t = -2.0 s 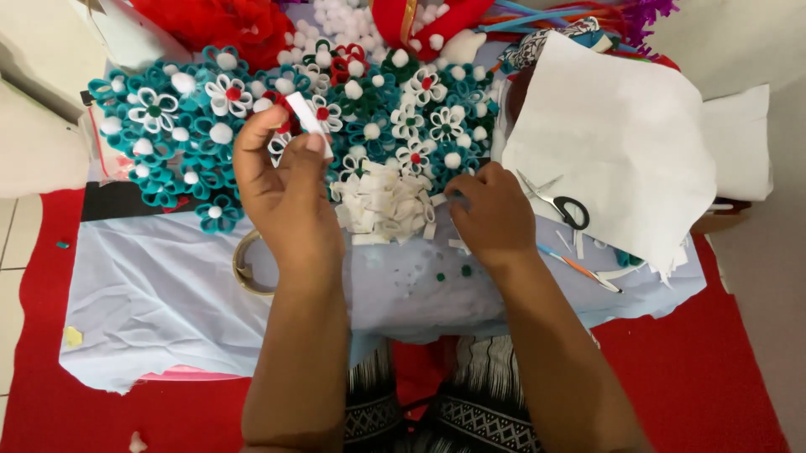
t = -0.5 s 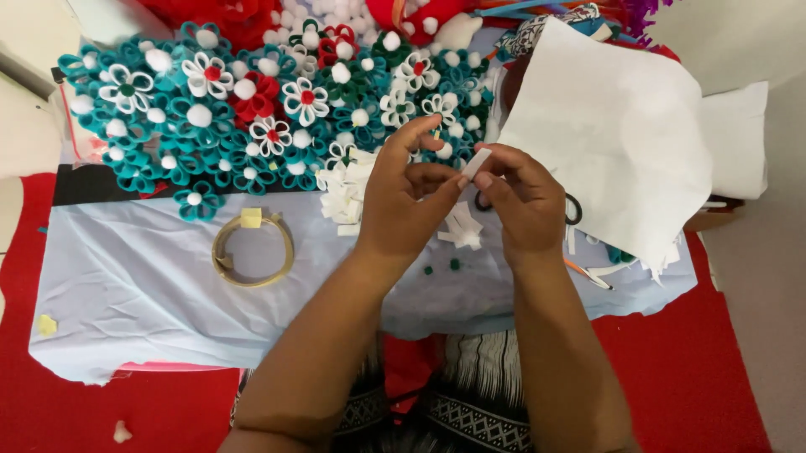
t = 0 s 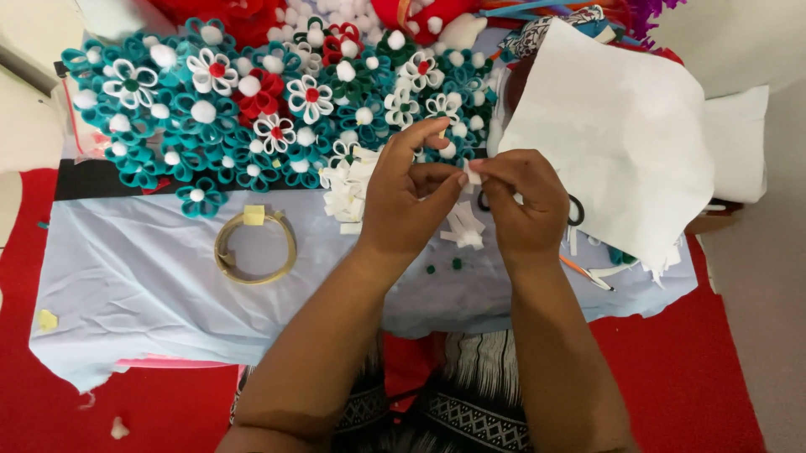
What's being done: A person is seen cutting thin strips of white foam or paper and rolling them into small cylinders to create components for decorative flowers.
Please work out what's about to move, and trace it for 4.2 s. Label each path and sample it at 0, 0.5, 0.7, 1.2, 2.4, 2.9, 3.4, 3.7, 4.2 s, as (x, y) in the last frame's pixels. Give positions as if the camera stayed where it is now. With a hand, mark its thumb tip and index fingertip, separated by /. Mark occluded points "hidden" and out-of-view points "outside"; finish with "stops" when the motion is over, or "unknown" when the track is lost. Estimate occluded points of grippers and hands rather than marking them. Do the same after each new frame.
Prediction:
white foam strip: (471, 174) (467, 176) (466, 169) (455, 160) (461, 171) (475, 206) hidden hidden hidden
left hand: (460, 176)/(443, 123) (455, 168)/(437, 120) (456, 172)/(438, 120) (452, 170)/(434, 117) (458, 169)/(443, 115) (471, 206)/(472, 119) (472, 213)/(488, 142) (470, 219)/(489, 157) (463, 197)/(477, 145)
right hand: (487, 165)/(475, 162) (485, 160)/(466, 162) (483, 161)/(467, 161) (468, 170)/(467, 167) (476, 170)/(474, 172) (493, 163)/(485, 159) (492, 180)/(488, 180) (494, 183)/(488, 192) (493, 179)/(490, 168)

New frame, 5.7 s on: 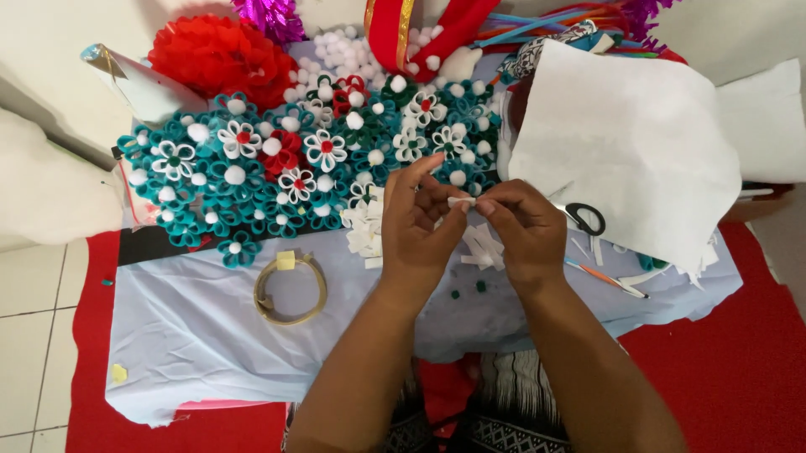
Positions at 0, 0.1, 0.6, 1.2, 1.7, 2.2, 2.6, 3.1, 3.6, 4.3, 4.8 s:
white foam strip: (461, 201) (460, 199) (463, 204) (462, 209) (466, 203) (465, 205) (464, 208) (466, 211) (473, 213) stops
left hand: (463, 204)/(436, 155) (461, 202)/(435, 157) (465, 205)/(441, 156) (464, 213)/(449, 171) (468, 207)/(454, 174) (472, 205)/(460, 173) (459, 201)/(460, 173) (461, 209)/(467, 183) (469, 212)/(477, 190) (478, 217)/(454, 163) (481, 214)/(460, 167)
right hand: (489, 199)/(483, 200) (490, 198)/(485, 201) (485, 196)/(480, 196) (482, 201)/(473, 198) (488, 203)/(477, 196) (483, 205)/(477, 203) (480, 207)/(470, 207) (478, 210)/(466, 209) (478, 204)/(472, 210) (493, 212)/(487, 207) (492, 206)/(485, 199)

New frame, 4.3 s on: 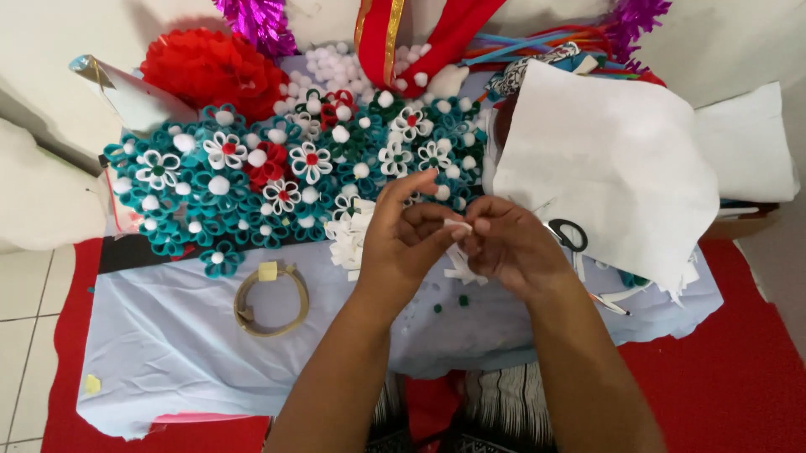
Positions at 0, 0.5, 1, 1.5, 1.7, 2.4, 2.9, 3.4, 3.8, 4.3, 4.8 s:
white foam strip: (457, 225) (454, 221) (469, 206) (382, 230) hidden hidden hidden hidden hidden hidden hidden
white foam strip: hidden hidden hidden hidden hidden hidden (452, 255) (461, 219) (473, 217) (467, 224) (464, 225)
left hand: (458, 229)/(434, 175) (461, 226)/(440, 179) (382, 200)/(363, 168) (279, 184)/(251, 164) (287, 178)/(265, 157) (344, 191)/(343, 169) (434, 228)/(438, 201) (416, 205)/(422, 182) (431, 212)/(437, 189) (433, 215)/(441, 194) (428, 209)/(433, 188)
right hand: (475, 224)/(470, 219) (474, 218)/(467, 211) (487, 204)/(483, 206) (368, 217)/(367, 216) (357, 215)/(363, 214) (460, 266)/(465, 264) (463, 245)/(446, 242) (461, 214)/(457, 209) (473, 207)/(474, 199) (471, 217)/(462, 213) (469, 214)/(459, 213)

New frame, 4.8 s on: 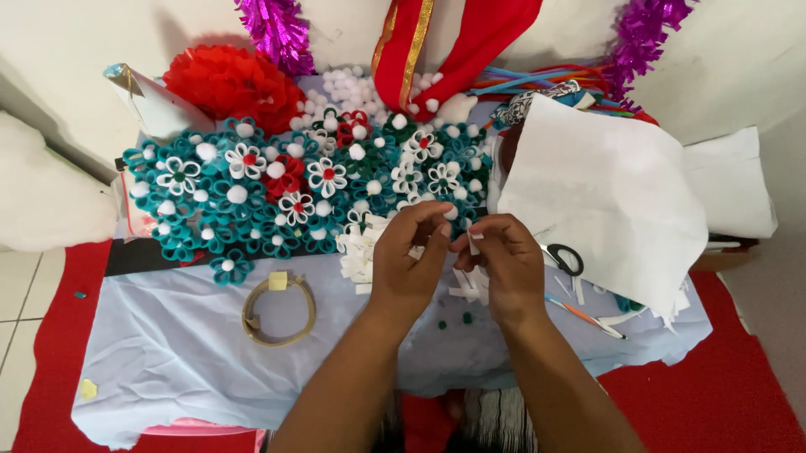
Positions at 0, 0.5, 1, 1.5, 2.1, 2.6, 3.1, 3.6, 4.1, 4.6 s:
white foam strip: (474, 243) (469, 245) (464, 246) (465, 246) (463, 245) (484, 224) (462, 224) stops
left hand: (442, 226)/(449, 206) (443, 225)/(451, 207) (446, 227)/(457, 210) (446, 225)/(457, 208) (448, 227)/(459, 211) (453, 230)/(448, 194) (452, 224)/(436, 187) (451, 226)/(446, 191) (448, 225)/(449, 191) (437, 223)/(441, 190)
right hand: (478, 232)/(470, 231) (473, 237)/(465, 233) (465, 235)/(458, 233) (467, 236)/(459, 233) (467, 235)/(459, 233) (488, 222)/(488, 213) (464, 233)/(464, 220) (464, 230)/(460, 222) (468, 224)/(464, 223) (456, 231)/(461, 219)

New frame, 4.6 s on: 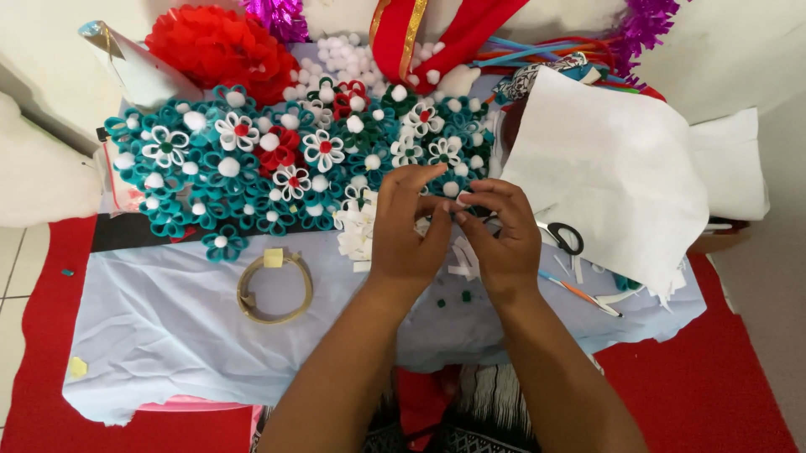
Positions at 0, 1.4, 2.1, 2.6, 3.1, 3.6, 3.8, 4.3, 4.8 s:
white foam strip: (458, 201) (472, 208) (474, 209) (471, 215) (483, 255) (472, 226) (463, 219) (469, 223) (463, 219)
left hand: (439, 201)/(444, 167) (466, 209)/(460, 173) (468, 215)/(451, 165) (469, 217)/(450, 160) (482, 255)/(490, 187) (475, 230)/(446, 153) (471, 224)/(434, 149) (481, 234)/(448, 153) (476, 223)/(444, 155)
right hand: (457, 210)/(463, 198) (482, 200)/(480, 191) (488, 201)/(483, 203) (486, 199)/(484, 197) (502, 198)/(492, 194) (499, 207)/(502, 214) (485, 221)/(489, 220) (479, 221)/(484, 225) (481, 208)/(481, 215)

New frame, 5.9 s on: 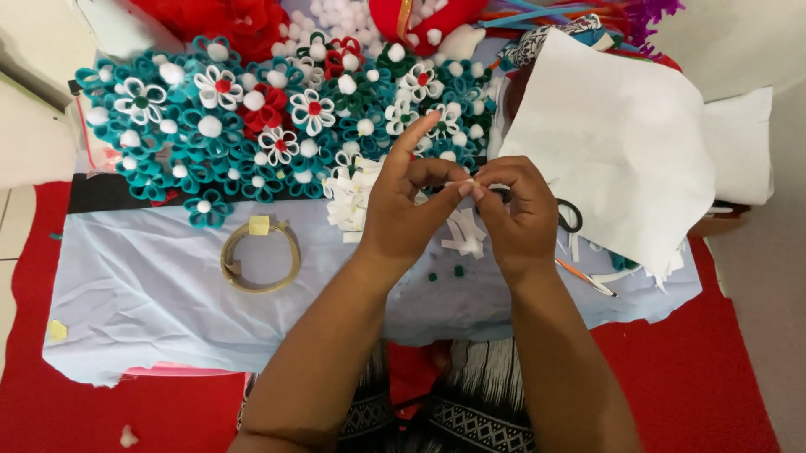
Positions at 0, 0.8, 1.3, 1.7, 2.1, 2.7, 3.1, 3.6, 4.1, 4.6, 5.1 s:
white foam strip: (463, 184) (459, 191) (458, 187) (463, 191) (466, 194) (472, 186) (422, 193) (402, 175) hidden hidden hidden
white foam strip: hidden hidden hidden hidden hidden hidden hidden hidden (462, 219) (475, 206) (503, 192)
white foam strip: hidden hidden hidden hidden hidden hidden hidden hidden (455, 232) (462, 224) (480, 213)
left hand: (472, 186)/(436, 115) (473, 191)/(435, 122) (470, 186)/(435, 118) (476, 195)/(444, 124) (476, 197)/(448, 127) (466, 187)/(450, 131) (548, 287)/(578, 259) (517, 246)/(541, 226) (428, 166)/(422, 129) (454, 181)/(445, 135) (479, 207)/(475, 147)
right hand: (481, 181)/(478, 183) (478, 187)/(474, 192) (482, 183)/(483, 177) (478, 185)/(480, 180) (479, 187)/(482, 187) (483, 184)/(485, 185) (434, 197)/(437, 187) (488, 211)/(449, 163) (460, 221)/(462, 213) (478, 185)/(484, 184) (513, 172)/(515, 173)

